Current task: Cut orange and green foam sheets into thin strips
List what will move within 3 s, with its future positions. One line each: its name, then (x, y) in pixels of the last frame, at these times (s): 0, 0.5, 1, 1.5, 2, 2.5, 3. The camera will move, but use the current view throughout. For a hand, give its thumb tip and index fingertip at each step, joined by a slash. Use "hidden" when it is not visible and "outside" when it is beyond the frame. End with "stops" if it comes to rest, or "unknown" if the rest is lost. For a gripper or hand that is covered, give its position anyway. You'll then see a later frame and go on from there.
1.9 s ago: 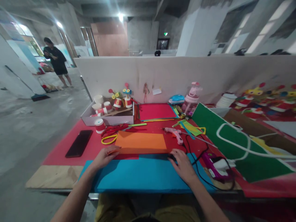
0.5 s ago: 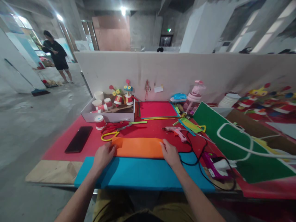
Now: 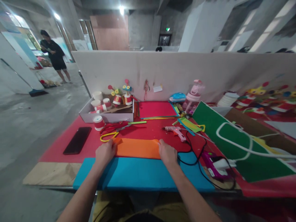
left hand: (114, 143)/(112, 145) (113, 144)/(111, 145) (114, 144)/(112, 146) (114, 142)/(112, 141) (128, 150)/(132, 145) stops
right hand: (160, 143)/(161, 143) (159, 144)/(161, 143) (161, 143)/(162, 142) (130, 151)/(128, 143) (136, 149)/(133, 143) (160, 142)/(163, 146) (161, 144)/(163, 146)

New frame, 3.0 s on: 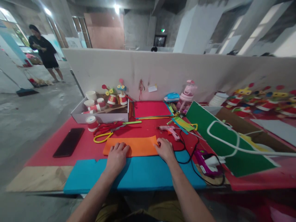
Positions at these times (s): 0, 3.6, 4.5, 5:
orange foam sheet: (132, 147) (135, 162) (134, 151) (134, 148)
left hand: (123, 151)/(128, 147) (127, 188)/(130, 162) (113, 152)/(112, 152) (112, 142)/(109, 142)
right hand: (156, 144)/(158, 146) (168, 160)/(158, 149) (156, 147)/(155, 149) (158, 144)/(158, 142)

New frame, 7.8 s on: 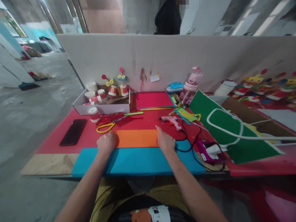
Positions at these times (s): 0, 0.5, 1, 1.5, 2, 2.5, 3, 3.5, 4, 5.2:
left hand: (115, 133)/(111, 135) (115, 133)/(112, 135) (115, 134)/(112, 135) (114, 133)/(110, 135) (113, 132)/(109, 130) (133, 146)/(130, 134) (122, 143)/(117, 132) (143, 142)/(138, 130) (118, 142)/(115, 132) (116, 144)/(113, 133)
right hand: (160, 134)/(158, 127) (162, 134)/(158, 129) (122, 145)/(119, 136) (127, 144)/(125, 135) (127, 144)/(126, 135) (131, 144)/(128, 135) (149, 141)/(150, 131) (149, 142)/(151, 131) (153, 141)/(157, 131) (152, 140)/(156, 129)

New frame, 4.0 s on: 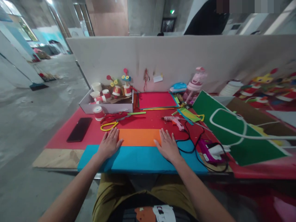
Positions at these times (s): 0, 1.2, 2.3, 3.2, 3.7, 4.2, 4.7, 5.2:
orange foam sheet: (139, 138) (137, 137) (139, 137) (141, 133) (143, 130) stops
left hand: (121, 140)/(118, 130) (119, 142)/(117, 131) (128, 145)/(134, 139) (113, 138)/(122, 134) (114, 122)/(114, 123) (113, 119)/(114, 120) (111, 116)/(111, 117) (113, 115)/(116, 112)
right hand: (155, 141)/(160, 131) (155, 139)/(158, 129) (141, 147)/(142, 136) (146, 132)/(144, 129) (134, 136)/(135, 126) stops

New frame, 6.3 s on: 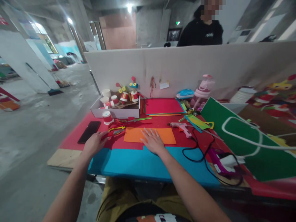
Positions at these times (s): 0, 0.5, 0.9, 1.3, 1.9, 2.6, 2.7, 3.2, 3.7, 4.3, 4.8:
red-handled scissors: (110, 134) (110, 139) (110, 139) (116, 137) (116, 137) (115, 138) (115, 139) (119, 140) (120, 140) (121, 140) (122, 143)
left hand: (109, 136)/(108, 132) (107, 141)/(109, 137) (108, 141)/(109, 136) (116, 138)/(117, 132) (114, 138)/(119, 134) (113, 139)/(118, 135) (114, 140)/(119, 136) (116, 141)/(121, 137) (116, 140)/(120, 135) (115, 141)/(120, 136) (118, 143)/(122, 138)

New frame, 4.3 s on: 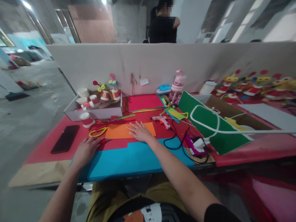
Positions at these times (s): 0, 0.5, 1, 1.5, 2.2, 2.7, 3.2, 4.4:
red-handled scissors: (101, 142) (103, 144) (107, 143) (110, 143) (114, 142) (118, 142) (121, 142) (129, 141)
left hand: (97, 144)/(102, 138) (100, 146)/(105, 140) (104, 145)/(108, 139) (108, 145)/(112, 139) (111, 145)/(114, 139) (113, 145)/(117, 139) (117, 145)/(121, 139) (126, 144)/(129, 138)

